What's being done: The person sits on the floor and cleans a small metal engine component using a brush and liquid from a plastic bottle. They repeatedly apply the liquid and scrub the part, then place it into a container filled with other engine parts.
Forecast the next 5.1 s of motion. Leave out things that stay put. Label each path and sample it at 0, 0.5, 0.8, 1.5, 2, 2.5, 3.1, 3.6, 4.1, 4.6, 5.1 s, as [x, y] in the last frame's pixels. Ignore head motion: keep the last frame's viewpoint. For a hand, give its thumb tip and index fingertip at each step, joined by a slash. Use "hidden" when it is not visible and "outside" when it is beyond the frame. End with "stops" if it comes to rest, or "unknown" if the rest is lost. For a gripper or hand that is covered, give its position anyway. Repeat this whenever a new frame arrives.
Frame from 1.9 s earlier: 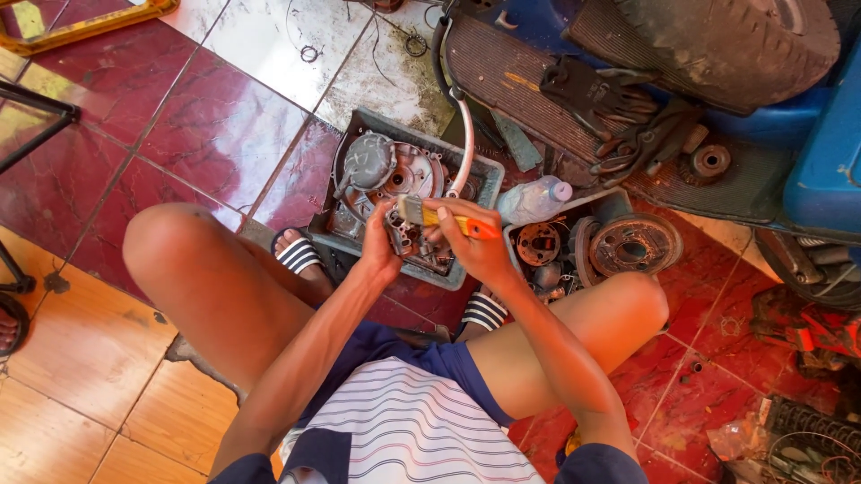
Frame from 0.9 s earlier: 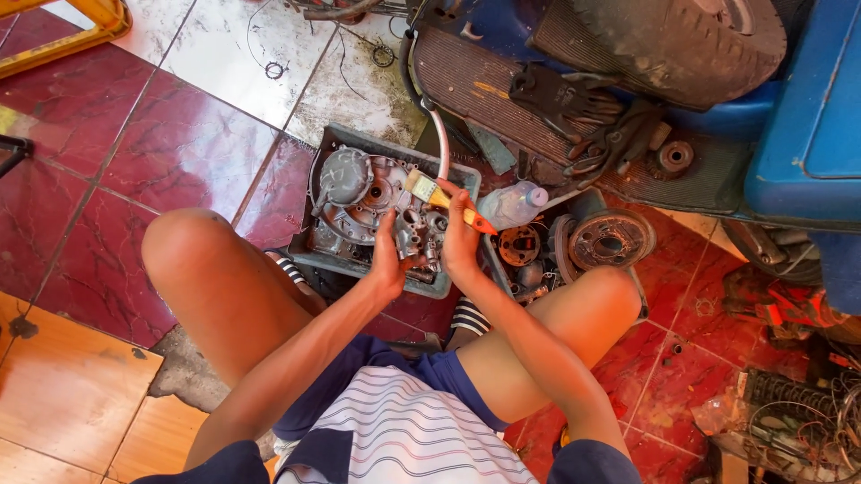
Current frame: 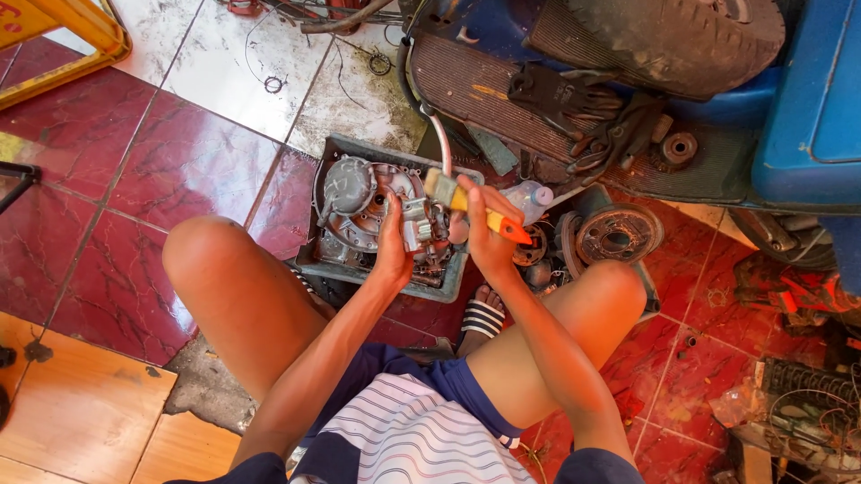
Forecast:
paintbrush with yellow and orange handle: [475, 208] [440, 222] [441, 222] [439, 232] [444, 222] [443, 217] [451, 207] [442, 222] [449, 218] [455, 215] [460, 209]
small silver metal carburetor body: [422, 225] [413, 231] [412, 234] [409, 235] [413, 233] [413, 233] [422, 242] [411, 236] [406, 232] stops
left hand: [390, 191]/[410, 187] [384, 198]/[379, 200] [381, 205]/[382, 203] [380, 199]/[384, 202] [388, 200]/[387, 205] [389, 205]/[396, 206] [395, 203]/[405, 207] [383, 199]/[390, 205] [390, 199]/[395, 206] [384, 202]/[402, 209] [385, 205]/[400, 208]
right hand: [471, 192]/[459, 177] [427, 213]/[412, 208] [435, 211]/[420, 207] [426, 227]/[410, 223] [439, 215]/[423, 209] [437, 217]/[419, 213] [450, 196]/[431, 192] [434, 214]/[418, 216] [436, 207]/[422, 200] [447, 202]/[427, 203] [451, 194]/[432, 192]

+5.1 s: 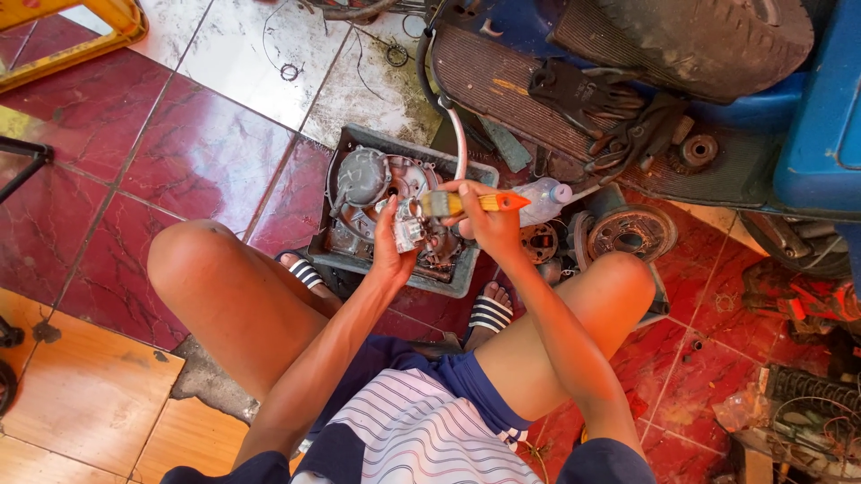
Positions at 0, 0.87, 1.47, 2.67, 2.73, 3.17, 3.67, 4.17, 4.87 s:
paintbrush with yellow and orange handle: [471, 203] [469, 210] [461, 210] [452, 225] [442, 232] [448, 231] [446, 220] [447, 225] [508, 203]
small silver metal carburetor body: [409, 225] [407, 220] [403, 212] [397, 204] [397, 203] [395, 202] [396, 198] [401, 196] [412, 189]
left hand: [394, 197]/[408, 200] [391, 194]/[405, 197] [379, 190]/[405, 192] [363, 187]/[391, 204] [366, 190]/[399, 197] [365, 196]/[393, 194] [361, 182]/[395, 182] [370, 179]/[406, 178] [391, 158]/[423, 162]
right hand: [463, 187]/[443, 185] [455, 199]/[436, 194] [451, 199]/[434, 195] [439, 212]/[423, 201] [433, 219]/[419, 213] [438, 220]/[422, 215] [433, 212]/[421, 204] [425, 214]/[418, 220] [504, 184]/[492, 227]

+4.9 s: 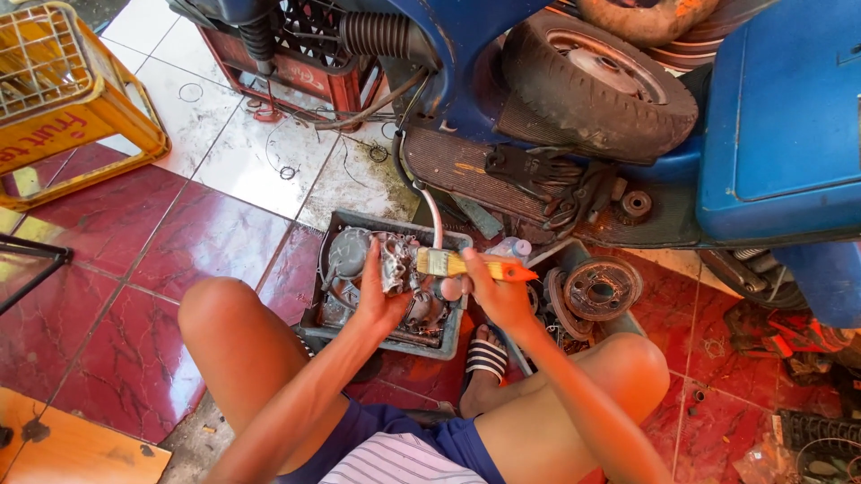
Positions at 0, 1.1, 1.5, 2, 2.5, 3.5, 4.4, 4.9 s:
paintbrush with yellow and orange handle: [474, 266] [447, 281] [448, 278] [452, 271] [452, 269] [453, 269] [430, 300] [433, 297]
left hand: [375, 239]/[405, 242] [378, 257]/[399, 256] [380, 257]/[400, 258] [381, 257]/[392, 259] [381, 257]/[393, 259] [385, 255]/[398, 255] [371, 250]/[386, 250] [369, 251]/[383, 253]
right hand: [467, 250]/[463, 288] [438, 276]/[445, 310] [442, 276]/[450, 307] [442, 260]/[443, 295] [447, 260]/[448, 292] [447, 258]/[456, 293] [422, 297]/[426, 283] [424, 294]/[428, 283]

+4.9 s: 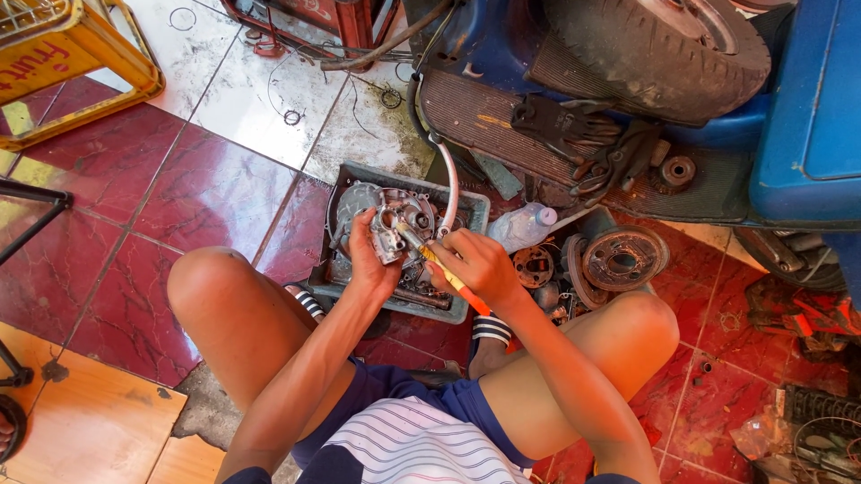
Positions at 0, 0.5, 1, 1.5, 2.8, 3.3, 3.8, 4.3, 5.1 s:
paintbrush with yellow and orange handle: [440, 266] [464, 234] [486, 221] [488, 222] [481, 227] [473, 236] [471, 233] [475, 229] [446, 242]
small silver metal carburetor body: [391, 234] [406, 248] [412, 252] [413, 253] [397, 239] stops
left hand: [372, 210]/[387, 213] [398, 223]/[411, 222] [403, 230]/[413, 232] [405, 232]/[412, 229] [376, 222]/[395, 215] [381, 220]/[396, 215] [388, 225]/[397, 223] stops
right hand: [431, 262]/[435, 250] [461, 223]/[460, 256] [481, 204]/[484, 249] [487, 207]/[485, 245] [480, 212]/[475, 239] [471, 221]/[466, 240] [473, 221]/[472, 248] [473, 215]/[465, 239] [439, 237]/[444, 259]

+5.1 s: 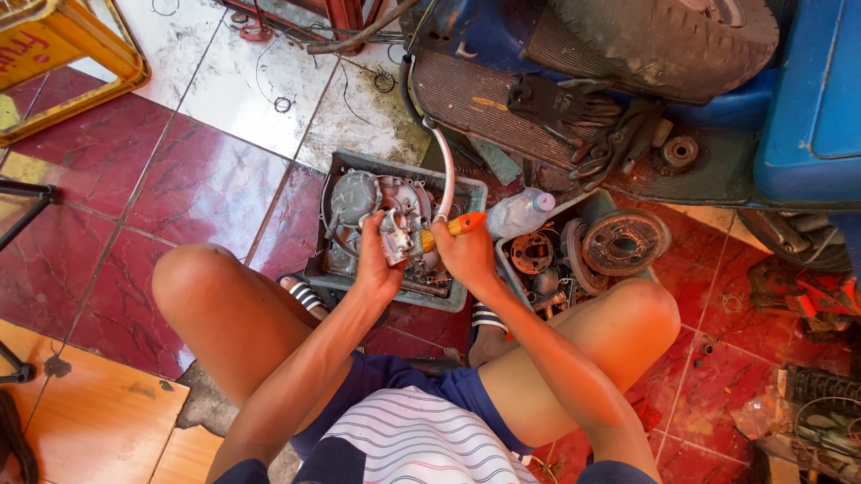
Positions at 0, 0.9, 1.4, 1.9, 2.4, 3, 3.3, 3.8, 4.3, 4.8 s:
paintbrush with yellow and orange handle: [444, 233] [446, 235] [437, 246] [454, 226] [427, 247] [439, 236] [439, 231] [427, 234] [434, 228] [434, 236]
small silver metal carburetor body: [397, 237] [392, 220] [384, 218] [398, 225] [369, 210] [389, 214] [404, 230] [408, 245] [413, 248] [407, 241]
left hand: [383, 213]/[399, 214] [376, 202]/[392, 203] [364, 199]/[384, 198] [380, 204]/[396, 205] [347, 198]/[369, 197] [365, 195]/[387, 199] [384, 204]/[392, 207] [379, 210]/[406, 219] [377, 217]/[411, 229] [368, 207]/[392, 220]
right hand: [436, 228]/[442, 250] [439, 222]/[437, 249] [428, 229]/[425, 259] [446, 218]/[445, 242] [424, 240]/[417, 256] [435, 219]/[441, 255] [435, 215]/[443, 249] [419, 220]/[440, 257] [431, 219]/[444, 249] [425, 229]/[444, 255]

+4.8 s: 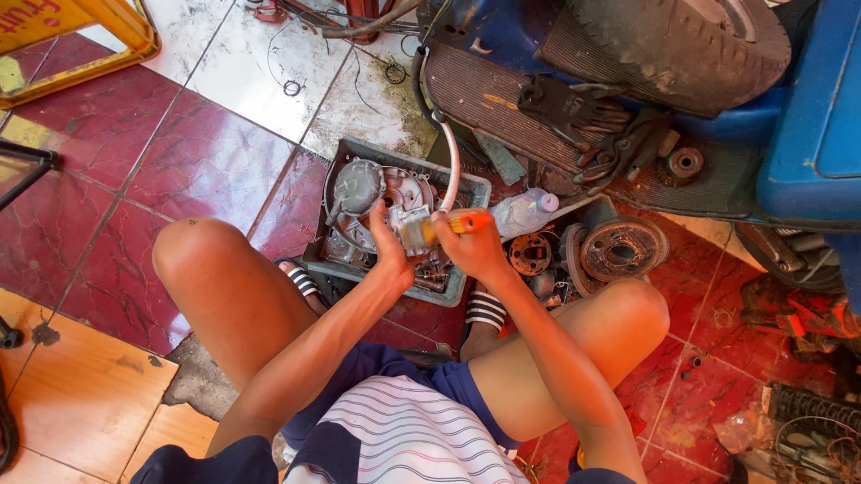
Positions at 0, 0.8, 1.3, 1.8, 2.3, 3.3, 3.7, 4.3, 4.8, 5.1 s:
paintbrush with yellow and orange handle: [445, 229] [456, 210] [467, 203] [469, 211] [448, 231] [461, 214] [447, 234] [453, 225] [470, 216] [470, 213]
left hand: [380, 196]/[401, 212] [414, 199]/[416, 210] [419, 193]/[420, 210] [399, 199]/[409, 212] [378, 199]/[380, 211] [391, 195]/[417, 207] [387, 199]/[415, 212] [394, 199]/[417, 212] [390, 198]/[409, 209] [391, 202]/[409, 213]
right hand: [437, 221]/[454, 248] [455, 200]/[461, 232] [466, 192]/[456, 220] [466, 203]/[467, 221] [448, 218]/[458, 251] [462, 203]/[459, 237] [444, 216]/[450, 247] [451, 212]/[453, 238] [465, 202]/[462, 233] [464, 203]/[464, 230]

